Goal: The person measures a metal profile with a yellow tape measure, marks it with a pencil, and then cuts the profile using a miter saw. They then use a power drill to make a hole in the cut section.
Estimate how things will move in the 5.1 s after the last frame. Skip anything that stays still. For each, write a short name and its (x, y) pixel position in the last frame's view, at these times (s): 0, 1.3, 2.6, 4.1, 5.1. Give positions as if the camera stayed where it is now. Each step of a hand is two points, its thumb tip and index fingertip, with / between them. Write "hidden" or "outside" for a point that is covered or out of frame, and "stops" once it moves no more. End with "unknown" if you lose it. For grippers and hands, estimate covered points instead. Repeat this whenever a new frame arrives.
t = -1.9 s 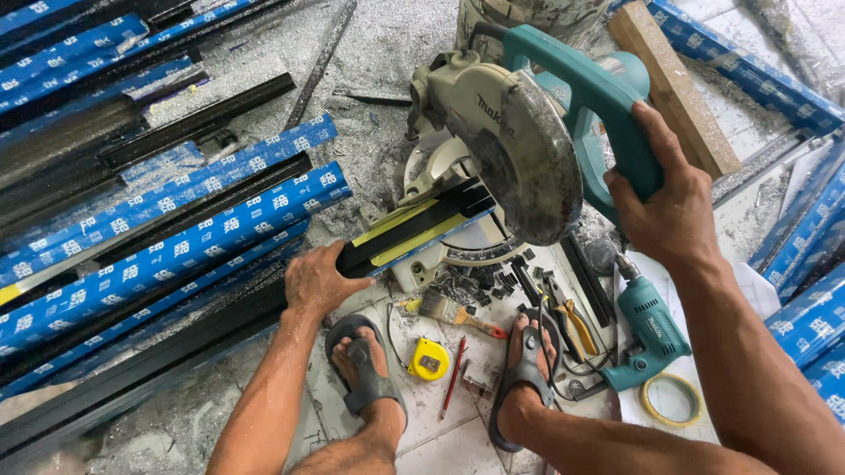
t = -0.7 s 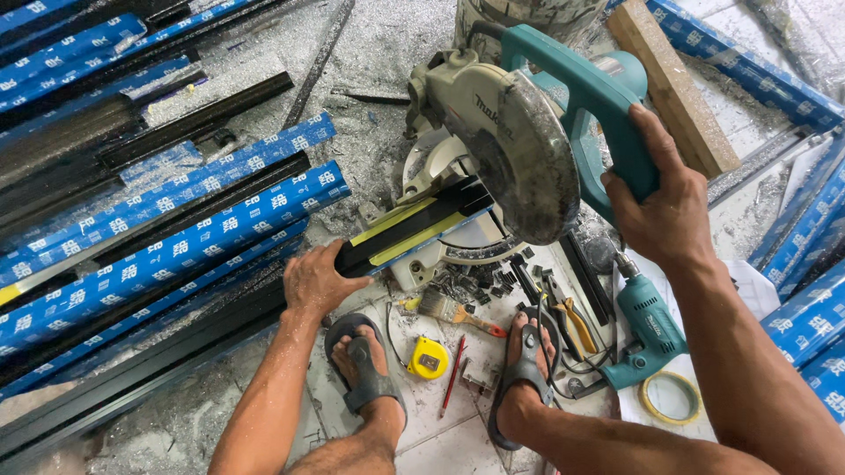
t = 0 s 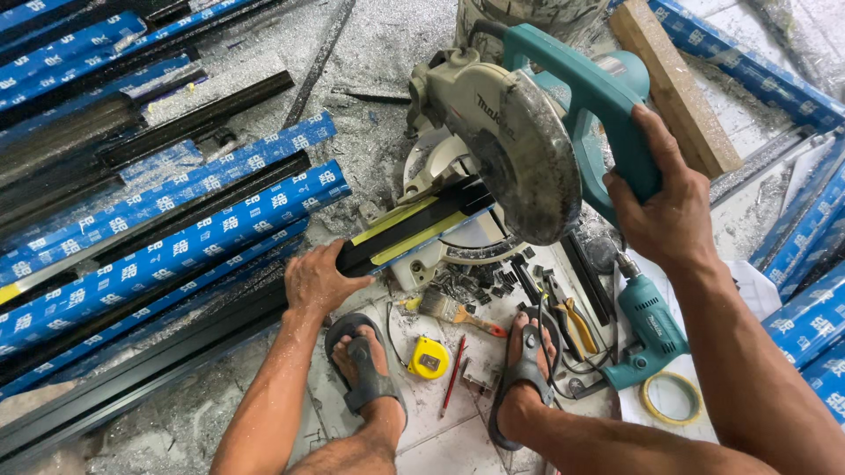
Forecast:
long black metal profile with yellow tape: (243, 317) (244, 317) (245, 317) (252, 313) (259, 309)
left hand: (371, 279)/(340, 238) (372, 278)/(340, 238) (374, 276)/(343, 237) (384, 273)/(353, 232) (391, 269)/(358, 229)

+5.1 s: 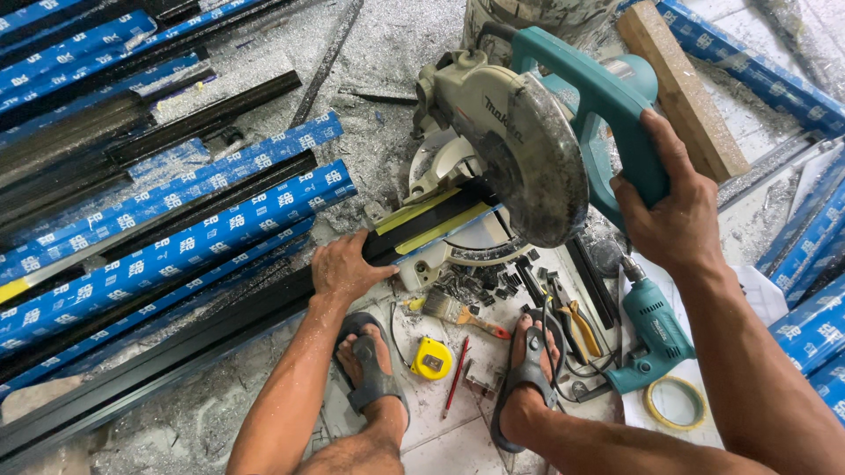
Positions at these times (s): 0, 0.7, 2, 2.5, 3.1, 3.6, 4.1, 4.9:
long black metal profile with yellow tape: (264, 307) (268, 304) (249, 325) (248, 328) (267, 322) (256, 330) (254, 338) (221, 360)
Makita miter saw: (522, 141) (520, 142) (516, 101) (517, 108) (518, 121) stops
left hand: (396, 270)/(364, 229) (400, 267)/(368, 226) (376, 306)/(351, 261) (370, 310)/(346, 268) (285, 357)/(259, 304) (257, 368)/(242, 319) (250, 380)/(238, 323) (215, 404)/(201, 347)
right hand: (621, 184)/(648, 112) (620, 183)/(647, 113) (624, 46)/(665, 69) unknown

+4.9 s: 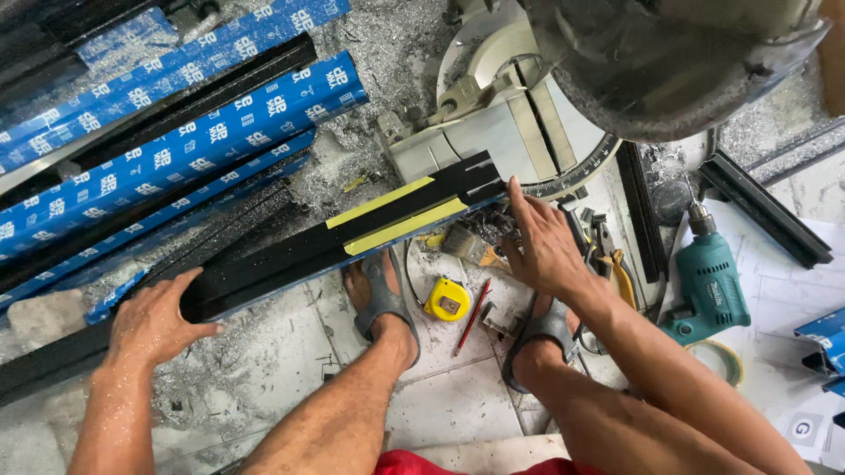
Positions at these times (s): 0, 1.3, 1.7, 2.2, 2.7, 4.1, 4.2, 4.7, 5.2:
short black metal profile offcut: (499, 322) (501, 243) (480, 235) (466, 183) (459, 180) (459, 183) (460, 183) (467, 193) (470, 205)
left hand: (219, 330)/(198, 269) (462, 286)/(462, 208) (500, 274)/(483, 191) (485, 211)/(459, 138) (477, 209)/(446, 136) (471, 210)/(454, 140) (471, 208)/(455, 140) (477, 219)/(461, 151) (478, 228)/(466, 168)
right hand: (502, 243)/(515, 180) (511, 248)/(506, 207) (496, 266)/(492, 201) (488, 203)/(479, 134) (475, 205)/(467, 141) (516, 239)/(514, 168) (517, 237)/(516, 168) (535, 246)/(540, 188) (588, 253)/(603, 211)

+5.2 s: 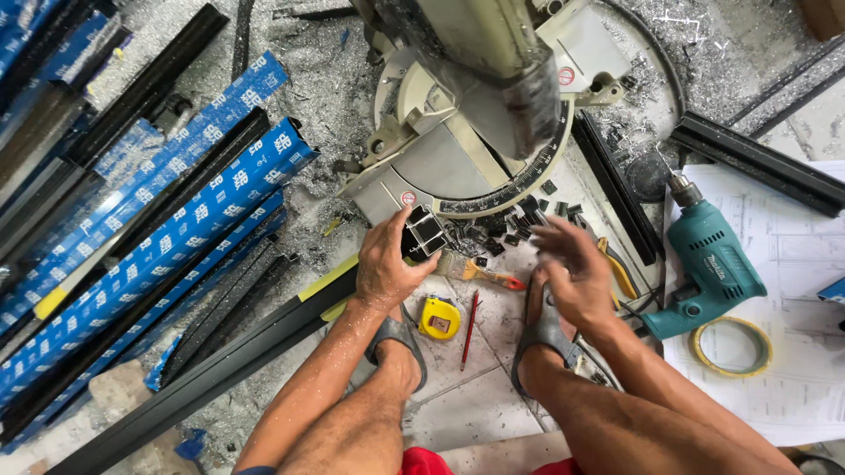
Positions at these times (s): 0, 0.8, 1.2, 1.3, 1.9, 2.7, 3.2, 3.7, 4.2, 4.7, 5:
teal power drill: (713, 255) (710, 252) (701, 254) (701, 255) (696, 264) (594, 282) (433, 311) (403, 272) (396, 270) stops
right hand: (549, 258)/(550, 215) (738, 268)/(772, 288) (727, 258)/(731, 278) (726, 260)/(732, 281) (723, 281)/(737, 289) unknown

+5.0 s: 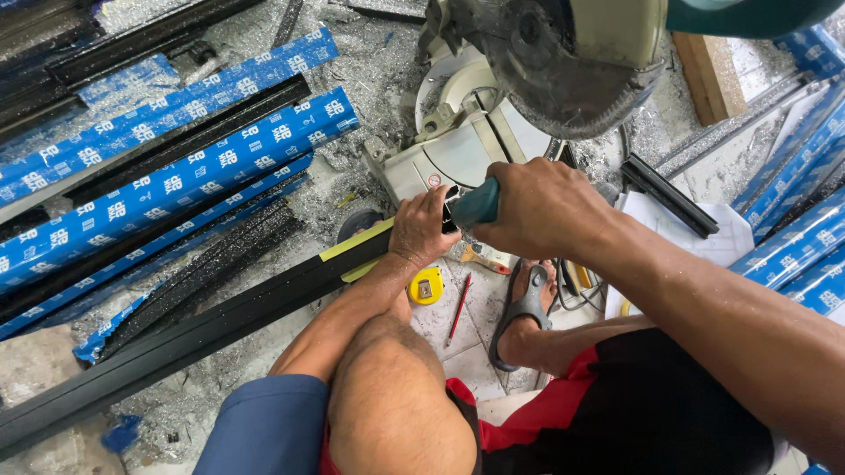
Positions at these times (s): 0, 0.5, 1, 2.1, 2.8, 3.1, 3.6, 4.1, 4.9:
teal power drill: (477, 205) (477, 206) (477, 206) (502, 188) (495, 170) (492, 172) (470, 177) stops
right hand: (472, 238)/(494, 191) (474, 239)/(492, 189) (476, 242)/(493, 191) (501, 211)/(522, 194) (499, 193)/(524, 181) (495, 196)/(519, 179) (475, 201)/(484, 167) (476, 202)/(491, 171) (479, 199)/(492, 171)

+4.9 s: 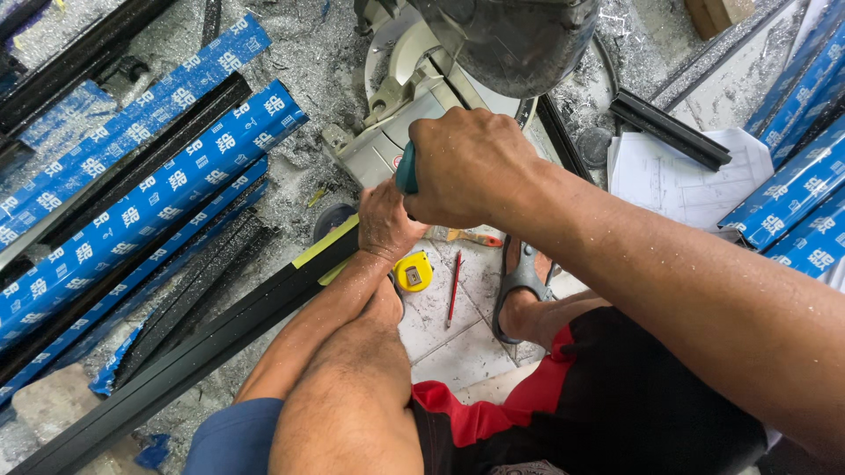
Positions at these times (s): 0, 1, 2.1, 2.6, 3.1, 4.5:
teal power drill: (407, 170) (405, 174) (507, 161) (471, 173) (444, 182) (432, 172)
short black metal profile offcut: hidden hidden (392, 177) (415, 264) (431, 271) (431, 271)
left hand: (437, 211)/(409, 178) (434, 210)/(410, 183) (421, 202)/(388, 159) (426, 297)/(438, 247) (390, 248)/(353, 194) (378, 264)/(335, 220)
right hand: (417, 192)/(431, 156) (416, 196)/(434, 161) (512, 194)/(519, 145) (478, 207)/(483, 156) (453, 211)/(454, 164) (431, 196)/(451, 155)

